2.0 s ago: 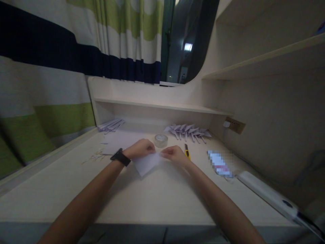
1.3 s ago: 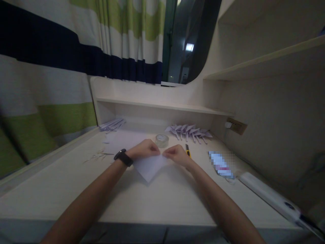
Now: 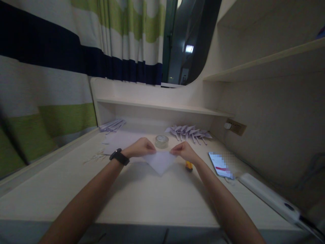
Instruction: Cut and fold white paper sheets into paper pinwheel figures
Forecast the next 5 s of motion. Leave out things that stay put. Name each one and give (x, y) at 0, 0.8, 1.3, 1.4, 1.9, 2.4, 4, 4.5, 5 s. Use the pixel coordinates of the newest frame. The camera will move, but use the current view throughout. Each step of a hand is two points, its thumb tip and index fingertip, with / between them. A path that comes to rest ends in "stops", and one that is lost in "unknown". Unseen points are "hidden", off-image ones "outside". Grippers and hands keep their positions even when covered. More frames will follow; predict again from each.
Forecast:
folded white paper sheet: (160, 162) (167, 154) (160, 168) (160, 168) (151, 163) (153, 164) (176, 142) (167, 151) (172, 154)
left hand: (156, 153)/(153, 156) (147, 138)/(147, 139) (161, 156)/(160, 159) (161, 157)/(159, 160) (151, 152)/(150, 155) (153, 154)/(151, 157) (159, 152)/(158, 154) (163, 149)/(162, 153) (164, 153)/(163, 157)
right hand: (170, 152)/(170, 153) (177, 149)/(176, 150) (167, 158)/(166, 160) (167, 159)/(166, 162) (176, 157)/(174, 158) (170, 154)/(170, 156) (181, 137)/(184, 140) (170, 146)/(170, 147) (178, 142)/(179, 142)

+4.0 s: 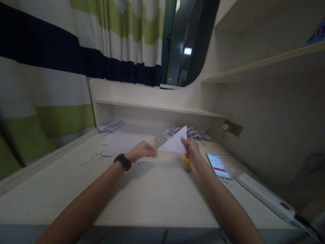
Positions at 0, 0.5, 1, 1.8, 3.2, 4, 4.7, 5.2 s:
folded white paper sheet: (175, 143) (166, 152) (171, 155) (166, 156) (171, 179) (171, 180) (167, 181) (169, 185)
yellow utility knife: (187, 162) (187, 162) (187, 162) (187, 162) (189, 161) (193, 184) (192, 191) (194, 195)
left hand: (158, 153)/(157, 155) (162, 150)/(161, 154) (163, 154)/(161, 158) (165, 152)/(163, 157) (171, 188)/(172, 169) (171, 188)/(172, 169) (162, 179)/(163, 172) (166, 189)/(172, 181)
right hand: (180, 138)/(182, 141) (169, 147)/(169, 147) (176, 143)/(178, 142) unknown

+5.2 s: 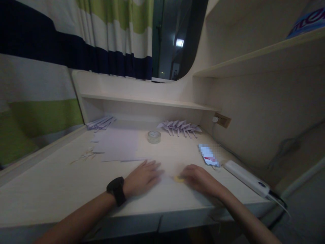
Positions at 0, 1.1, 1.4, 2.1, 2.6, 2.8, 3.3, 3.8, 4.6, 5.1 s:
yellow utility knife: (184, 181) (182, 185) (180, 186) (180, 189) (190, 191) (189, 189) (187, 190) (188, 188) stops
left hand: (159, 179)/(165, 172) (162, 186)/(160, 177) (162, 185)/(160, 180) (164, 176)/(161, 176) (164, 177)/(160, 177) (165, 178)/(161, 177) (156, 174)/(160, 168) (155, 183)/(159, 170) stops
right hand: (188, 180)/(180, 180) (186, 189)/(180, 187) (185, 191)/(178, 188) (183, 192)/(179, 191) (175, 190)/(169, 187) (177, 191)/(168, 189) (176, 196)/(168, 194) (175, 193)/(169, 188) (176, 189)/(174, 192) (176, 190)/(174, 191)

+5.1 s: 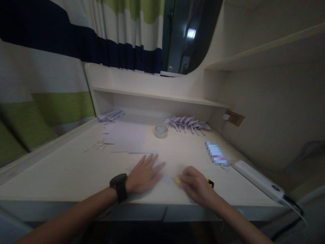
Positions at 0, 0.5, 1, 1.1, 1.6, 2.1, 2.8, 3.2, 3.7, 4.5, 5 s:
folded white paper sheet: (164, 173) (164, 173) (164, 173) (164, 173) (164, 174) (162, 174) (156, 190) (147, 173) (156, 172) (156, 175) (157, 177)
yellow utility knife: (193, 182) (193, 182) (194, 182) (196, 183) (200, 181) (206, 181) (206, 176) (206, 176) (206, 176) (205, 176) (197, 177)
right hand: (182, 184)/(180, 185) (182, 184)/(181, 185) (183, 184)/(182, 185) (185, 186)/(184, 187) (193, 188)/(190, 186) (199, 186)/(194, 181) (200, 178)/(197, 175) (200, 178)/(197, 173) (210, 153)/(211, 145) (198, 176)/(197, 173) (190, 175)/(188, 174)

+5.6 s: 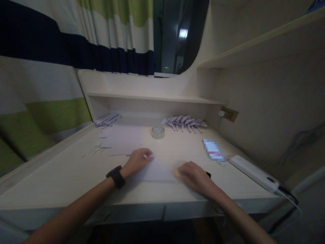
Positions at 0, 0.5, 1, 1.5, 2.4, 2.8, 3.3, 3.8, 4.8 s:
folded white paper sheet: (156, 171) (161, 174) (161, 175) (161, 174) hidden hidden (161, 173) (161, 175) (145, 166)
yellow utility knife: (189, 174) (189, 177) (192, 183) (193, 183) (191, 182) (190, 181) (191, 180) (198, 180) (196, 172)
left hand: (152, 156)/(152, 156) (160, 180)/(164, 167) (161, 180)/(161, 165) (160, 180)/(161, 165) unknown
right hand: (181, 176)/(178, 174) (178, 180)/(177, 177) (180, 185)/(178, 182) (181, 186)/(172, 180) (180, 185)/(177, 185) (180, 182)/(176, 184) (182, 182)/(176, 181) (193, 186)/(185, 182) (190, 173)/(186, 168)

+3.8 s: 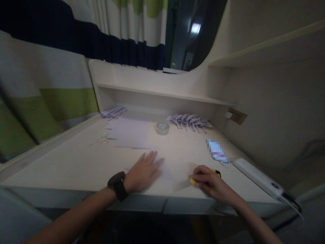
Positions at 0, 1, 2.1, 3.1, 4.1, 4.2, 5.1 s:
folded white paper sheet: (165, 169) (151, 159) (166, 145) (164, 147) (172, 138) (172, 139) (159, 162)
yellow utility knife: (201, 178) (200, 171) stops
left hand: (161, 172)/(164, 160) (151, 155)/(150, 167) unknown
right hand: (195, 183)/(188, 179) (193, 171)/(189, 166) (171, 147)/(175, 152) (180, 157)/(176, 150) (187, 146)/(188, 148) (187, 146)/(189, 147) (163, 193)/(160, 171)

